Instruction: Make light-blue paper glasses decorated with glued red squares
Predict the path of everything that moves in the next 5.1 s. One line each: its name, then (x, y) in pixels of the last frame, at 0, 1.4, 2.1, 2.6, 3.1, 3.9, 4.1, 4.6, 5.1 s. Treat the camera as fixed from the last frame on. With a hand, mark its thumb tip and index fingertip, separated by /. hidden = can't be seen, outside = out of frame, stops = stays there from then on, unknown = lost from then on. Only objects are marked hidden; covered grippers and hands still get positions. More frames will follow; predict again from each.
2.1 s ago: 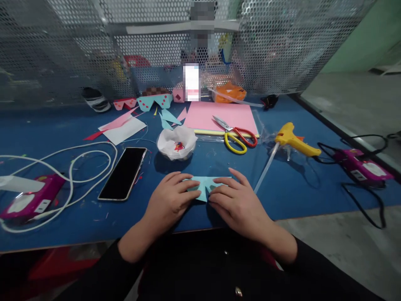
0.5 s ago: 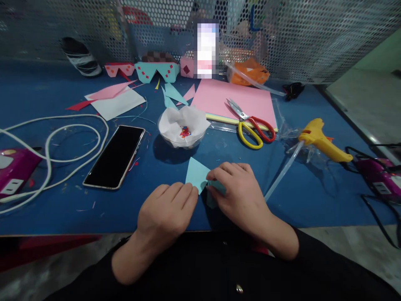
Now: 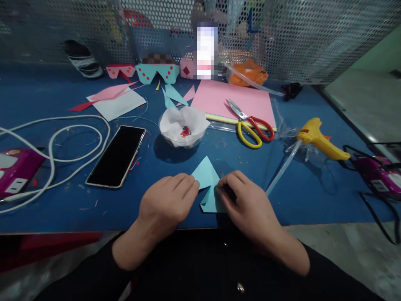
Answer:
left hand: (195, 187)/(198, 185) (198, 194)/(202, 191) (199, 188)/(199, 190) (192, 187)/(193, 187) (196, 185)/(198, 189) (200, 188)/(204, 186) (202, 199)/(209, 190) (199, 208)/(211, 194) (200, 210)/(210, 193)
right hand: (221, 188)/(218, 190) (214, 189)/(211, 193) (211, 192)/(212, 195) (211, 189)/(213, 195) (211, 189)/(213, 196) (212, 190)/(215, 196) (214, 190)/(215, 196) (229, 207)/(215, 198) (224, 211)/(210, 193)

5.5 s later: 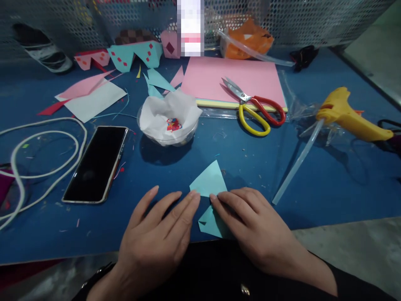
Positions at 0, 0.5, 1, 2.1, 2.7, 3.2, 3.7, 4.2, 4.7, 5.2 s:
folded light-blue paper: (212, 191) (213, 190) (214, 187) (217, 197) (229, 172) (230, 171) (230, 171) (227, 166) (229, 167) (231, 168)
yellow hot glue gun: (346, 115) (346, 115) (346, 115) (346, 115) (346, 115) (359, 121) (381, 133) (288, 212) (273, 216) (274, 218)
left hand: (185, 216)/(200, 197) (196, 213)/(206, 197) (207, 218)/(210, 199) (206, 223)/(206, 199) (215, 209)/(216, 184) (216, 192)/(220, 172) (218, 188)/(216, 177) (212, 184)/(214, 181) (210, 182)/(214, 186) (208, 183)/(213, 187)
right hand: (229, 221)/(211, 199) (229, 216)/(211, 198) (228, 222)/(211, 200) (229, 239)/(215, 219) (273, 174)/(253, 156) unknown

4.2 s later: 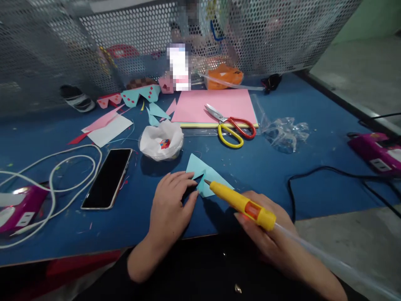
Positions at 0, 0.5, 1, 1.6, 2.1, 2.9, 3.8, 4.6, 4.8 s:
yellow hot glue gun: (243, 206) (234, 211) (232, 211) (233, 211) (233, 211) (233, 211) (308, 130) (299, 127) (299, 127)
left hand: (195, 190)/(197, 187) (193, 188)/(196, 191) stops
right hand: (238, 211)/(236, 213) (228, 213)/(231, 215) (224, 211)/(228, 215) (224, 212)/(229, 216) (224, 212)/(229, 216) (224, 212)/(229, 216) (295, 139)/(298, 139) (246, 182)/(233, 161) (213, 192)/(197, 176)

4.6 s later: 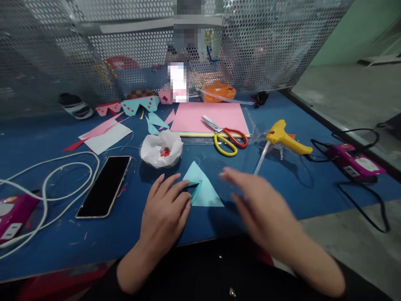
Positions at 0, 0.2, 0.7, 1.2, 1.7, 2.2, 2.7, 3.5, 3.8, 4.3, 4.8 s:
left hand: (189, 197)/(191, 200) (191, 199)/(194, 199) (188, 208)/(197, 201) (186, 210)/(197, 201) (188, 211)/(199, 200) (184, 215)/(200, 202) (185, 217)/(201, 198) (180, 218)/(192, 192) (179, 217)/(192, 191) (183, 217)/(194, 194) (181, 218)/(193, 196)
right hand: (241, 187)/(229, 168) (211, 197)/(196, 182) (216, 201)/(201, 188) (215, 211)/(199, 194) (215, 212)/(198, 196) (215, 213)/(198, 197) (224, 215)/(208, 194) (207, 227)/(194, 206) (217, 221)/(202, 202) (206, 222)/(194, 206) (211, 219)/(199, 197)

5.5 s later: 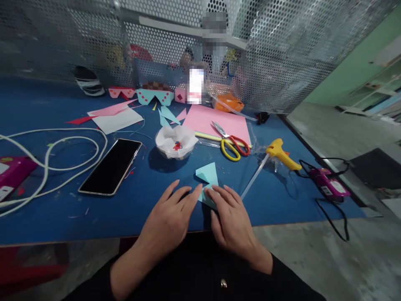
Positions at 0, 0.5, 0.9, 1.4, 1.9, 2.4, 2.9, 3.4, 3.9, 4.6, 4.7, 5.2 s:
folded light-blue paper: (210, 181) (211, 182) (211, 180) (211, 180) (212, 184) (212, 182) (212, 183) (212, 187) (213, 187) (218, 189) (218, 189) (195, 193)
yellow hot glue gun: (280, 154) (280, 154) (280, 154) (280, 154) (280, 154) (280, 154) (280, 154) (280, 154) (278, 149) (294, 146) (306, 144) (258, 164)
left hand: (188, 207)/(203, 188) (190, 207)/(205, 189) (193, 210)/(207, 193) (193, 211)/(205, 197) (193, 211)/(205, 198) (192, 211)/(202, 199) (192, 211)/(203, 200) (189, 190)/(194, 183) (201, 180)/(201, 176) (198, 181)/(203, 181) (197, 181)/(203, 181) (206, 166)/(220, 169)
right hand: (212, 212)/(206, 192) (202, 223)/(199, 198) (210, 210)/(204, 189) (207, 209)/(207, 188) (218, 212)/(211, 193) (208, 219)/(202, 198) (203, 224)/(200, 199) (253, 205)/(247, 185) (284, 162)/(281, 156) (290, 154)/(290, 148) (295, 154)/(290, 148) (252, 172)/(243, 169)

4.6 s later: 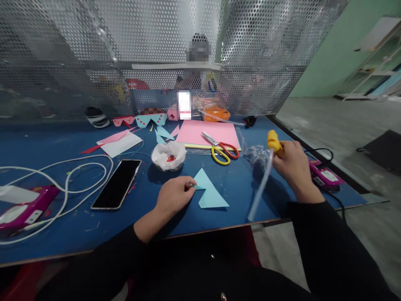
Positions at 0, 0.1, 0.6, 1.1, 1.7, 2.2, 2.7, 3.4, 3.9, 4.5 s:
folded light-blue paper: (209, 192) (209, 192) (187, 198) (162, 194) (171, 200) (168, 203) (198, 189) (195, 190) stops
yellow hot glue gun: (275, 144) (283, 141) (240, 165) (237, 179) (235, 177) (235, 179) (229, 184) (226, 191) stops
left hand: (191, 188)/(196, 188) (191, 188)/(197, 187) (195, 173)/(208, 174) (148, 190)/(161, 183) (171, 188)/(176, 190) (172, 205)/(176, 206) (194, 178)/(196, 180) stops
right hand: (273, 152)/(272, 146) (275, 151)/(271, 146) (235, 173)/(228, 172) (229, 185)/(224, 183) (229, 183)/(222, 182) (227, 185)/(222, 184) (222, 189)/(217, 186) (218, 196)/(215, 193) stops

